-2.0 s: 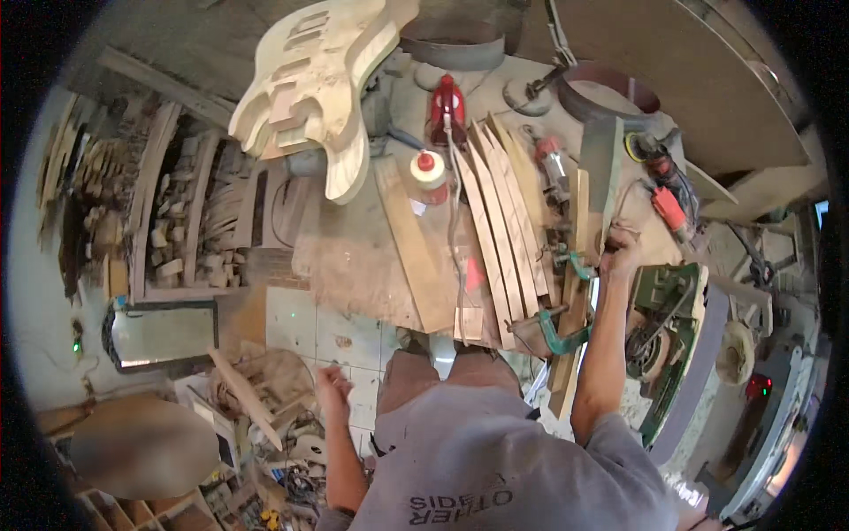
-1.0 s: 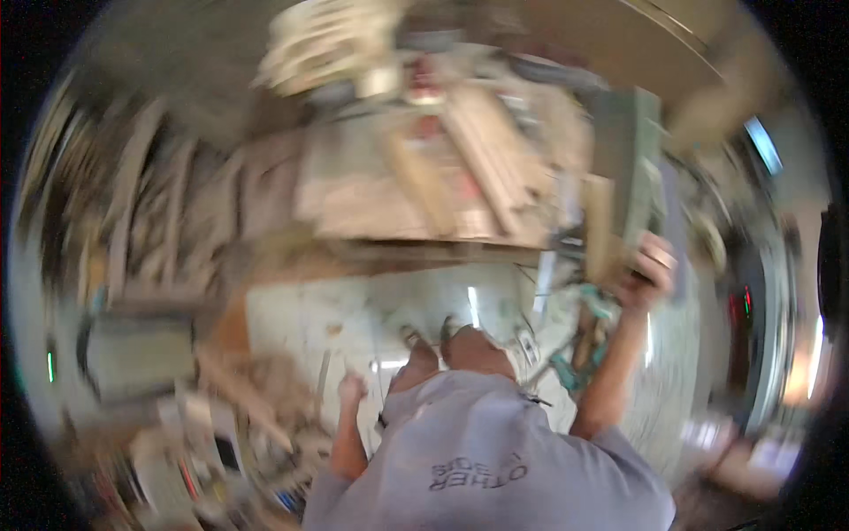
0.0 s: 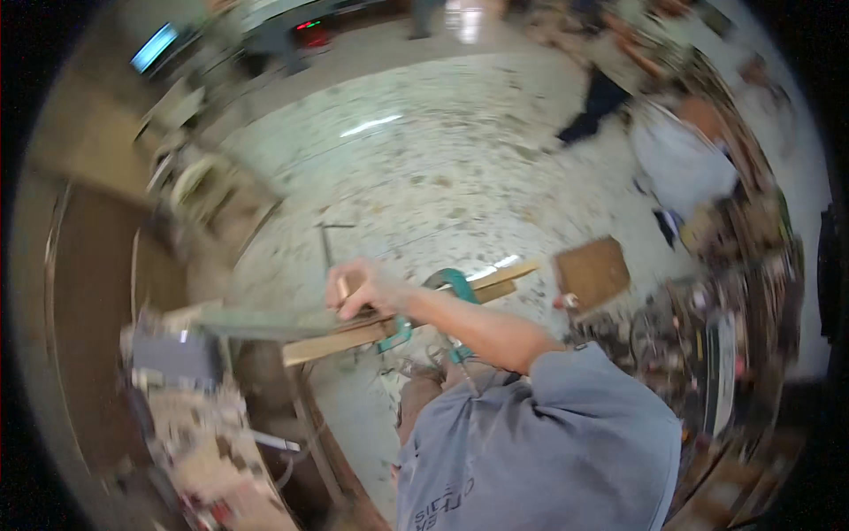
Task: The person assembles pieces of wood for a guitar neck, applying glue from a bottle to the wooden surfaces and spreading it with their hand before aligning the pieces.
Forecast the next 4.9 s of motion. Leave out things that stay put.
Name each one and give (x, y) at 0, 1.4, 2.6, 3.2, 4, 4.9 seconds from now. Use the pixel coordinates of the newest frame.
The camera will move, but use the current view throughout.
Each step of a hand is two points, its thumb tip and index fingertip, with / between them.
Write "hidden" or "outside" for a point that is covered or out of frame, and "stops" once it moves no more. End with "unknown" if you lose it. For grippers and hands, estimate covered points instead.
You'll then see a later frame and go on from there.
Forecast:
wood assembly with green clamps: (378, 328) (551, 202) (526, 225) hidden hidden hidden
left hand: (383, 453)/(397, 459) (404, 304)/(405, 328) (405, 316)/(407, 339) (408, 306)/(393, 330) outside (422, 517)/(427, 510)
right hand: (351, 314)/(346, 297) (553, 200)/(559, 197) (538, 218)/(541, 218) (483, 229)/(479, 227) (340, 348)/(339, 344) (268, 469)/(260, 455)

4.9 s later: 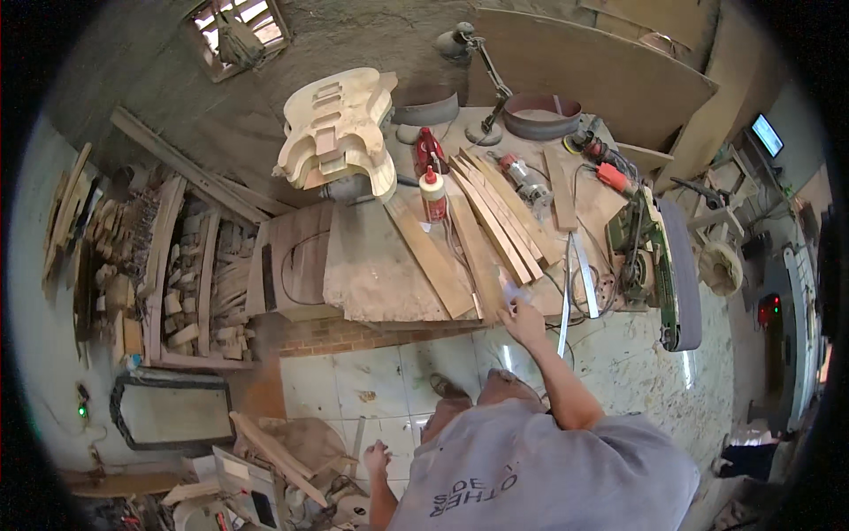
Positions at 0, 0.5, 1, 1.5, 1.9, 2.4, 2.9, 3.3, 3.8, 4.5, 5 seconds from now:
long tapered wooden neck blank: (476, 252) (476, 252) (476, 252) (470, 247) (488, 262) (487, 277) (416, 325) (430, 358) (448, 404) (502, 324) (538, 347)
short pale tapered headstock piece: (492, 228) (492, 228) (492, 228) (468, 223) (485, 221) (498, 207) (539, 262) (533, 195) (532, 176) (614, 184) (628, 167)
left hand: (379, 441)/(384, 446) (393, 385)/(395, 390) (488, 294)/(481, 299) (491, 296)/(492, 297) (483, 260)/(482, 269) (500, 307)/(493, 276) (411, 351)/(448, 302) (396, 347)/(457, 339) (456, 386)/(476, 328) (528, 338)/(507, 317) (555, 347)/(519, 323)
right hand: (498, 312)/(511, 303) (498, 268)/(510, 257) (499, 265)/(505, 256) (479, 272)/(498, 254) (496, 284)/(513, 267) (499, 289)/(512, 247) (539, 273)/(531, 254) (549, 234)/(492, 220) (553, 200)/(492, 203) (597, 263)/(645, 170) (615, 231)/(649, 161)

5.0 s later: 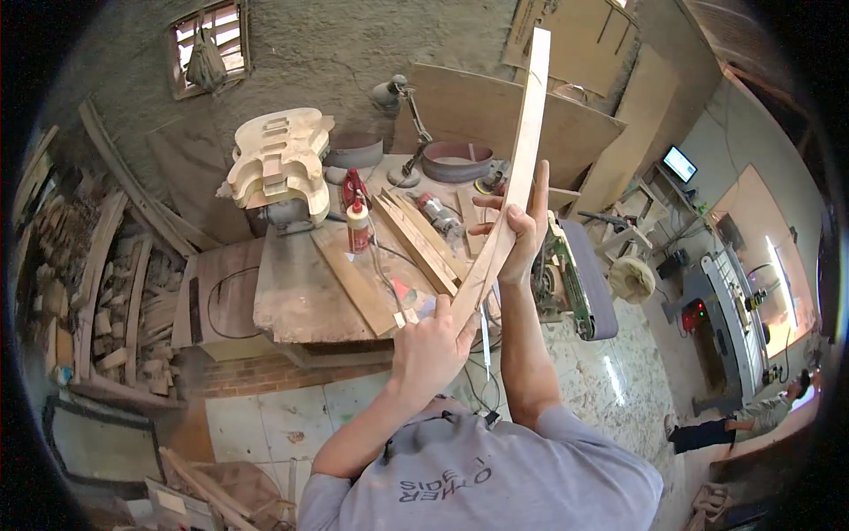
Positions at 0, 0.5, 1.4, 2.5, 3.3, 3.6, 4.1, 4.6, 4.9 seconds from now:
long tapered wooden neck blank: (463, 315) (458, 310) (472, 294) (473, 297) (477, 279) (490, 265) (500, 238) (471, 241) (459, 249)
short pale tapered headstock piece: (524, 173) (519, 171) (526, 158) (525, 155) (522, 173) (541, 161) (565, 137) (540, 150) (530, 152)
left hand: (478, 321)/(443, 306) (471, 318)/(441, 310) (487, 300)/(450, 290) (484, 302)/(456, 289) (490, 299)/(466, 291) (509, 274)/(474, 258) (519, 248)/(492, 232) (490, 245)/(461, 225) (480, 252)/(450, 238)
right hand: (513, 210)/(541, 165) (510, 210)/(538, 163) (528, 201)/(558, 163) (523, 197)/(551, 160) (536, 203)/(496, 211) (538, 211)/(509, 201) (565, 195)/(518, 177) (544, 187)/(495, 173) (530, 194)/(479, 186)

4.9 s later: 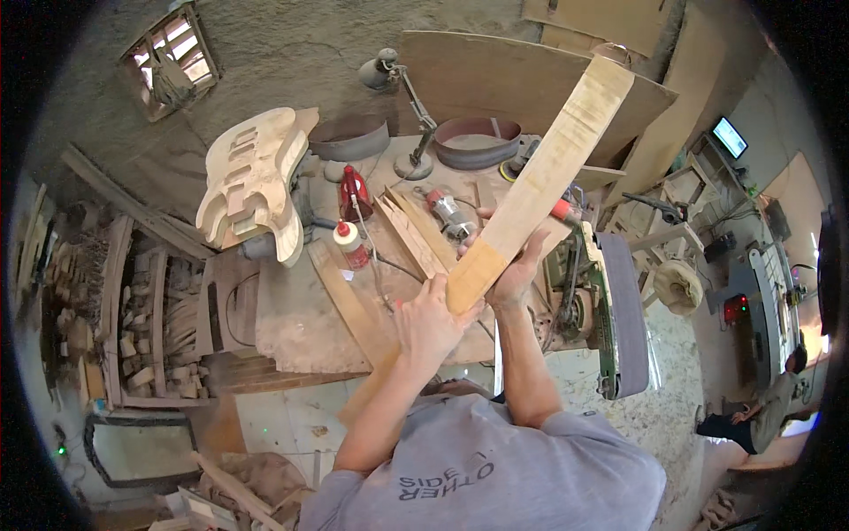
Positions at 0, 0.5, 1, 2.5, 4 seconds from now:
long tapered wooden neck blank: (458, 295) (445, 301) (448, 340) (406, 315) (345, 341)
short pale tapered headstock piece: (557, 159) (547, 175) (578, 227) (509, 224) (411, 307)
left hand: (481, 305)/(445, 282) (468, 309)/(432, 291) (480, 331)/(456, 309) (390, 366)/(371, 344) (275, 468)/(287, 464)
right hand: (553, 230)/(483, 213) (464, 264)/(479, 233) (501, 292)/(497, 256) (466, 271)/(473, 268) (274, 393)/(278, 388)

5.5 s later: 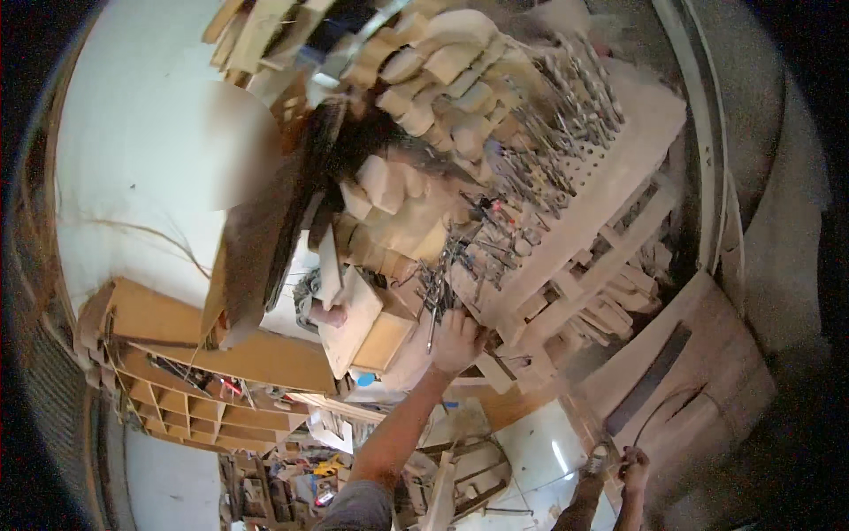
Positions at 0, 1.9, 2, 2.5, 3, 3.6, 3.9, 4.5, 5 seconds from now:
wide dusty wood block: hidden (574, 241) (579, 260) (607, 255) (646, 204) stops
long rough wooden strip: hidden hidden hidden hidden (595, 255) (596, 257) (605, 279) (602, 346) (600, 382)
left hand: (487, 331)/(477, 321) (433, 351)/(421, 325) (442, 350)/(429, 322) (453, 348)/(443, 318) (446, 355)/(435, 329) (437, 358)/(423, 331) (451, 353)/(437, 334) (479, 338)/(464, 306) (487, 336)/(472, 315)
right hand: (629, 446)/(623, 450) (552, 236)/(564, 222) (572, 260)/(583, 244) (604, 282)/(610, 264) (647, 205)/(640, 200) (595, 274)/(608, 252) (636, 307)/(625, 315) (601, 429)/(616, 418) (601, 446)/(616, 426)

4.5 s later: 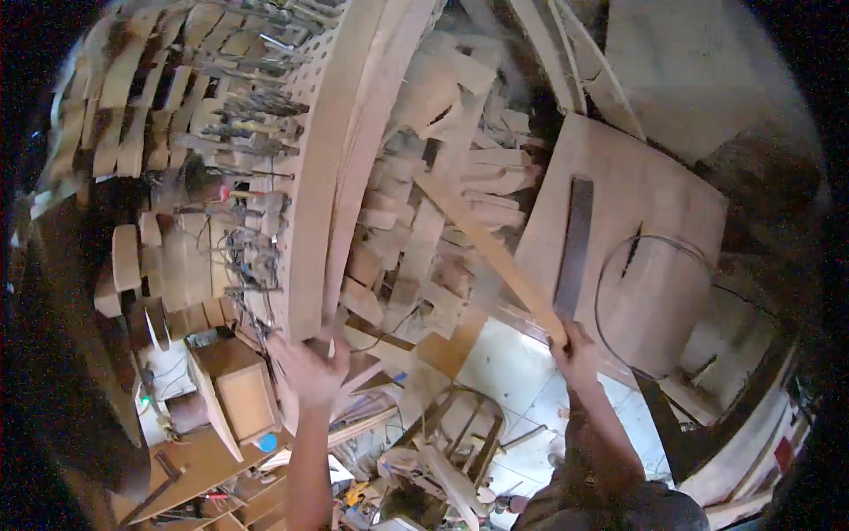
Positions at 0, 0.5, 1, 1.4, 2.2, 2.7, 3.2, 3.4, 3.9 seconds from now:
long rough wooden strip: (494, 255) (509, 305) (593, 526) outside hidden hidden hidden hidden hidden
left hand: (338, 337)/(296, 316) (341, 333)/(306, 322) (548, 511)/(589, 477) outside unknown
right hand: (549, 342)/(559, 321) (559, 370)/(562, 343) outside outside unknown

